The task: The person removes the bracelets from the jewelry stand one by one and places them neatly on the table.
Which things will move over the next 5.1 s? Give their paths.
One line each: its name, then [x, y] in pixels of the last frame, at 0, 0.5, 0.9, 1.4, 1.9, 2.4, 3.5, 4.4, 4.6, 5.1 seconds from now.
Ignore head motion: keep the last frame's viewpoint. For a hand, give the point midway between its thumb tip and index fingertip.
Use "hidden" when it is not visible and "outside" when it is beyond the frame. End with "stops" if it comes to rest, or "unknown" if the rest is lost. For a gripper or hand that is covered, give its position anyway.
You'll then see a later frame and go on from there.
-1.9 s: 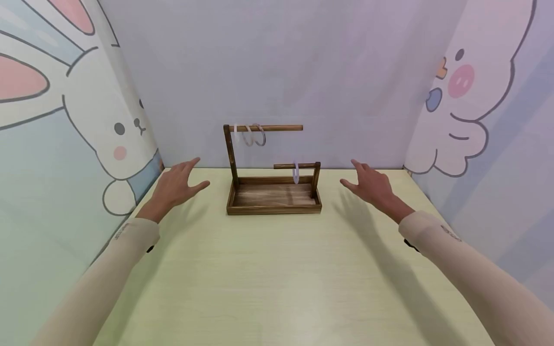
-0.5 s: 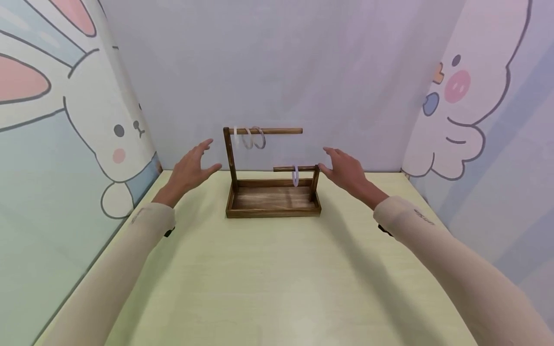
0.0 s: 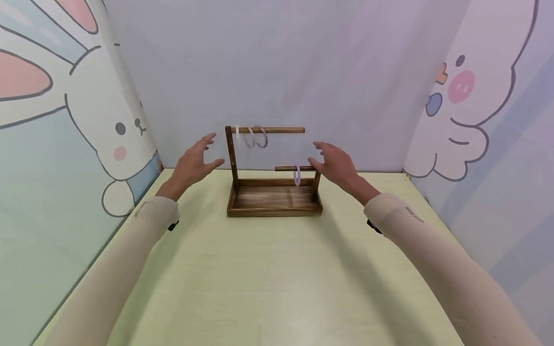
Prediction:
grey-pink translucent bangle: [260, 136] [260, 136] [260, 136] [260, 136] [260, 136] [260, 137] [262, 137] [280, 138] [286, 138] [294, 138]
left hand: [217, 146] [222, 141] [225, 138] [228, 135] stops
right hand: [313, 151] [297, 151] [286, 148] [271, 142] [266, 141] [263, 142] [266, 138] [286, 138] [292, 139] [300, 138]

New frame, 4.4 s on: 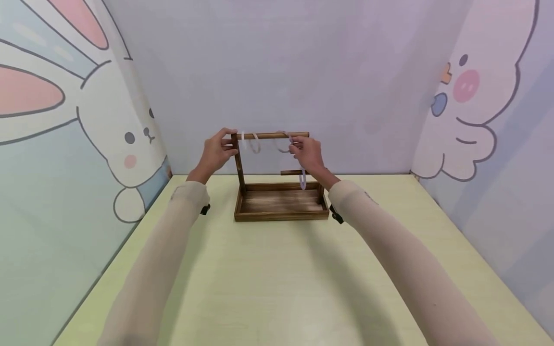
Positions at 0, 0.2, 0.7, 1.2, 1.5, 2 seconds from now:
grey-pink translucent bangle: [283, 142] [289, 142] [297, 142] [306, 142] [311, 142] [319, 145]
right hand: [289, 142] [295, 143] [303, 142] [313, 141] [319, 141] [327, 145]

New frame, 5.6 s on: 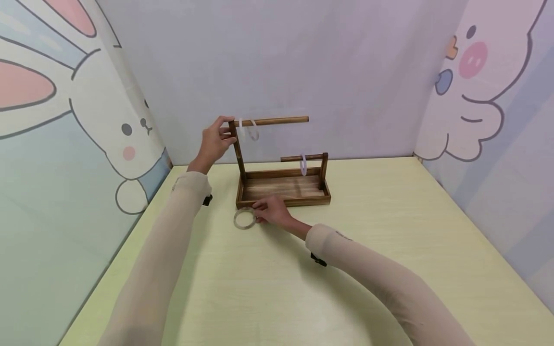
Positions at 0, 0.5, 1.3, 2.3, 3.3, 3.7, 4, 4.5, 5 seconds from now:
right hand: [252, 213] [252, 213] [254, 213] [257, 206] [261, 155] [261, 144] [260, 139] [258, 134] [252, 133]

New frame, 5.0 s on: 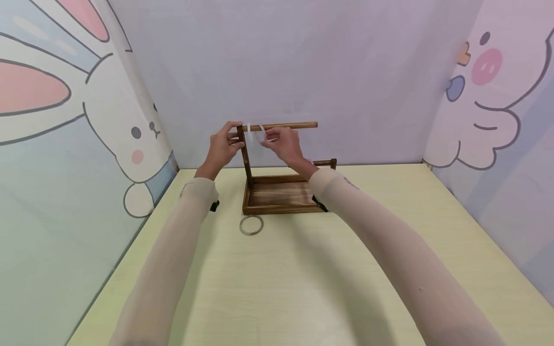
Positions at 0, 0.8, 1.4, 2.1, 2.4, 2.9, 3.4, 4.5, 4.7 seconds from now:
pale pink translucent bangle: [261, 136] [260, 135] [265, 135] [276, 136] [283, 135] [294, 135] [302, 134] [315, 134] hidden
right hand: [261, 137] [264, 135] [270, 135] [281, 135] [288, 135] [300, 135] [308, 134] [322, 134] unknown

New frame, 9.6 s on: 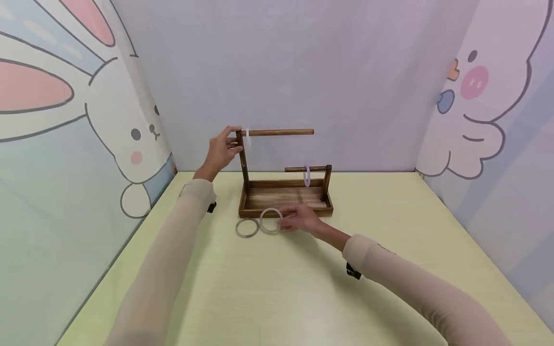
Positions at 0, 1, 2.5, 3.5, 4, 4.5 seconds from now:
right hand: [279, 220] [279, 222] [281, 225] [282, 223] [280, 215] [276, 203]

